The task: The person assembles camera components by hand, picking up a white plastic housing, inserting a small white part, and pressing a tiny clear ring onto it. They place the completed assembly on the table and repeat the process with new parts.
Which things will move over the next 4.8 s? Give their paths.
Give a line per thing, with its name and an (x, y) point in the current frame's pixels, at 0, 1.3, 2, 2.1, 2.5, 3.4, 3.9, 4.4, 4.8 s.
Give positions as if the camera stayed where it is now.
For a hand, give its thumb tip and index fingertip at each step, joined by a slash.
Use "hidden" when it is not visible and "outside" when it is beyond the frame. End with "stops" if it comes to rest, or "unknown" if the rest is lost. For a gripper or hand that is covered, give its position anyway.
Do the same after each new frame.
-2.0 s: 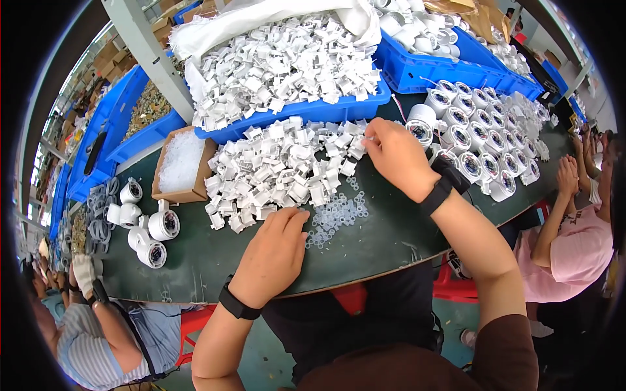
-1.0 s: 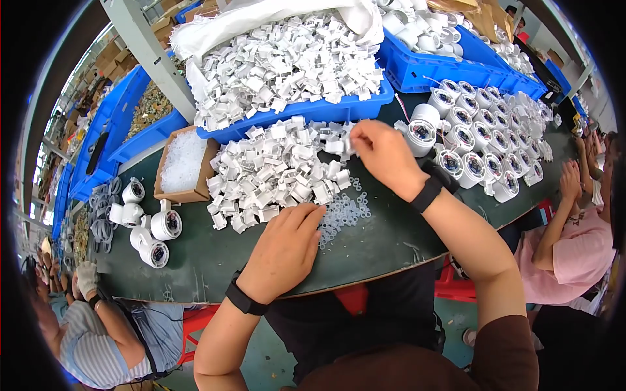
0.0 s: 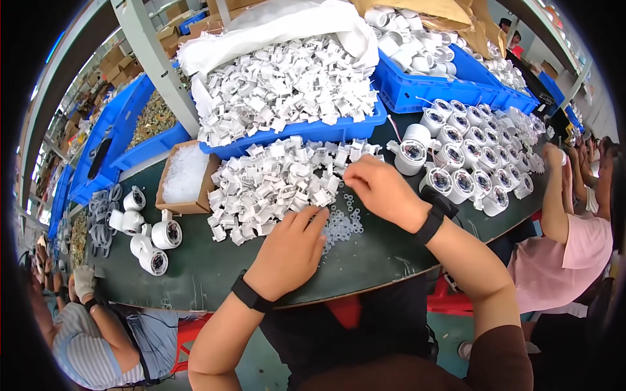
pile of tiny clear rings: (341, 225) (341, 226) (326, 241) (326, 242) (318, 256) (321, 252) (307, 257) (294, 265) (296, 269)
left hand: (321, 239)/(327, 213) (328, 237)/(328, 212) (338, 266)/(327, 215) (338, 268)/(326, 217) (326, 287)/(314, 236) (330, 276)/(313, 223) (303, 291)/(282, 229) (307, 295)/(283, 238) (301, 302)/(278, 247)
right hand: (356, 176)/(352, 173) (350, 206)/(350, 200) (334, 241)/(329, 207) (330, 248)/(328, 209) (319, 265)/(316, 225) (329, 215)/(319, 206) (308, 273)/(303, 228) (299, 282)/(291, 242) (298, 282)/(285, 250)

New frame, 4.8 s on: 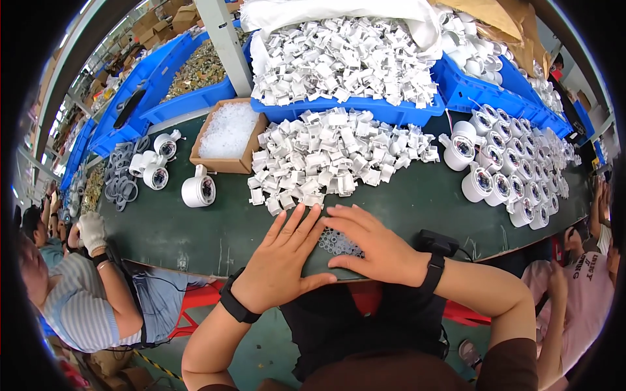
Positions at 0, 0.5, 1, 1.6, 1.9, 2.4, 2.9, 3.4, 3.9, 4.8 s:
white cylindrical camera housing: (476, 185) (476, 185) (476, 185) (476, 185) (476, 185) (476, 185) (476, 192) (473, 262) (361, 298) (375, 296)
pile of tiny clear rings: (339, 243) (356, 238) (368, 237) (351, 234) stops
heap of small white plastic parts: (333, 155) (333, 155) (334, 154) (350, 162) (357, 168) stops
left hand: (334, 279)/(320, 219) (350, 287)/(331, 225) (392, 272)/(380, 222) (390, 261)/(390, 228) (388, 266)/(388, 231) (370, 270)/(378, 262) (365, 273)/(378, 265) (375, 280)/(385, 265) (372, 305)/(363, 276) (381, 290)/(383, 278)
right hand: (336, 258)/(328, 222) (359, 212)/(350, 200) (311, 172)/(299, 144) (375, 193)/(372, 177) (414, 189)/(402, 165) (429, 232)/(432, 216) (467, 205)/(488, 176) (472, 289)/(486, 239) (376, 321)/(375, 293) (393, 292)/(390, 284)

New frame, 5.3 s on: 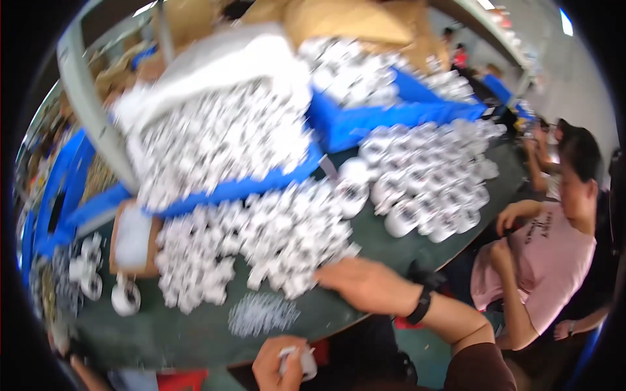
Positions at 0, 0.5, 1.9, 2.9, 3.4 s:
white cylindrical camera housing: (298, 362) hidden (289, 347) (262, 361) (293, 353)
small white plastic clip: hidden hidden (304, 341) (257, 344) (305, 342)
left hand: (297, 355)/(300, 345) (288, 345)/(296, 341) (297, 350)/(293, 328) (257, 347)/(267, 340) (306, 348)/(298, 335)
right hand: (345, 287)/(323, 278) (327, 289)/(323, 275) (310, 353)/(302, 331) (302, 324)/(298, 319) (325, 345)/(314, 336)

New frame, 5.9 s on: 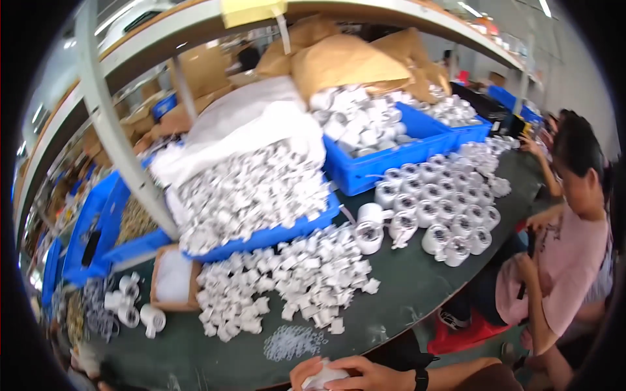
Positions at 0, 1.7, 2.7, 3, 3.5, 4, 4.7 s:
white cylindrical camera housing: (325, 377) (316, 365) (318, 374) hidden hidden hidden (314, 358)
small white plastic clip: hidden hidden hidden (331, 345) (326, 352) (314, 359) (325, 354)
left hand: (341, 387)/(317, 364) (323, 363)/(320, 352) (312, 366)/(317, 362) (315, 366)/(322, 361) (317, 366)/(325, 361) (312, 361)/(307, 349) (318, 362)/(313, 341)
right hand: (339, 390)/(328, 378) (328, 359)/(328, 355) (347, 332)/(336, 323) (338, 349)/(329, 338) (332, 357)/(321, 341) (324, 365)/(314, 352) (331, 365)/(321, 345)

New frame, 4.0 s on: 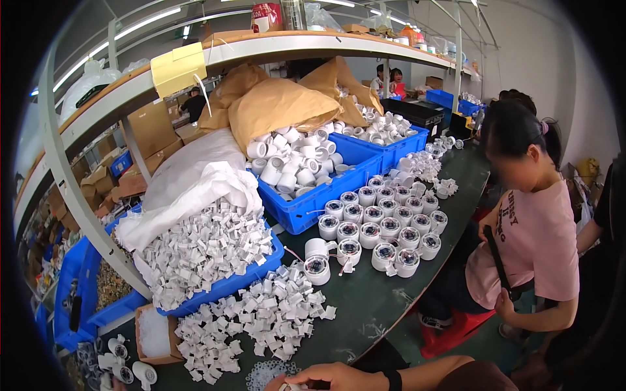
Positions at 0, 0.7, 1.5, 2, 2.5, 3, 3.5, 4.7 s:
white cylindrical camera housing: hidden (295, 385) outside outside outside outside outside (129, 348)
white cylindrical camera housing: (317, 270) (317, 270) (317, 270) (317, 270) (317, 270) (317, 270) (317, 270) (325, 383)
small white plastic clip: (291, 387) (301, 381) outside (307, 390) outside outside outside hidden
left hand: (292, 389)/(285, 380) (297, 389)/(287, 371) outside/(289, 390) outside/(301, 387) outside/(300, 388) outside/(301, 390) outside outside/(302, 376)
right hand: (302, 390)/(290, 381) (310, 390)/(295, 374) (315, 375)/(310, 370) (307, 370)/(307, 366) (313, 390)/(302, 388) (303, 389)/(301, 387) outside outside/(320, 372)

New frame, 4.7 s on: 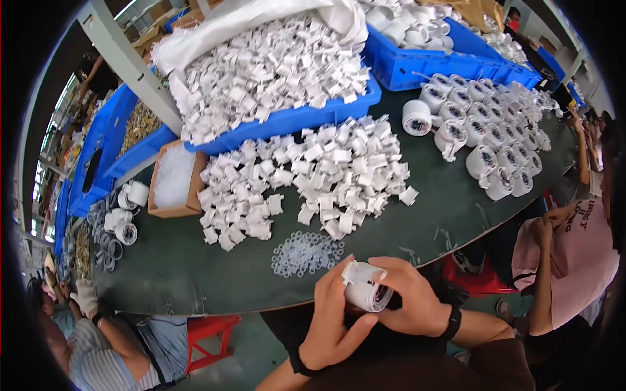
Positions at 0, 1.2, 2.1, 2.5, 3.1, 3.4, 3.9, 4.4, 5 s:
white cylindrical camera housing: (367, 286) (336, 310) (325, 298) (327, 297) (335, 288) (331, 292) (321, 305) (337, 297) (334, 295)
small white plastic clip: hidden hidden (360, 288) (342, 292) (338, 288) (334, 292) (316, 291) (341, 289) (337, 285)
left hand: (366, 309)/(350, 270) (339, 301)/(340, 294) (327, 287)/(325, 280) (329, 289)/(328, 272) (334, 296)/(328, 270) (333, 298)/(327, 275) (320, 296)/(322, 281) (335, 296)/(333, 279) (336, 294)/(333, 275)
right hand: (367, 309)/(373, 273) (371, 282)/(362, 276) (364, 301)/(344, 273) (349, 306)/(334, 279) (338, 302)/(337, 275) (335, 306)/(335, 281) (339, 292)/(333, 280) (357, 249)/(352, 243) (359, 257)/(355, 253)

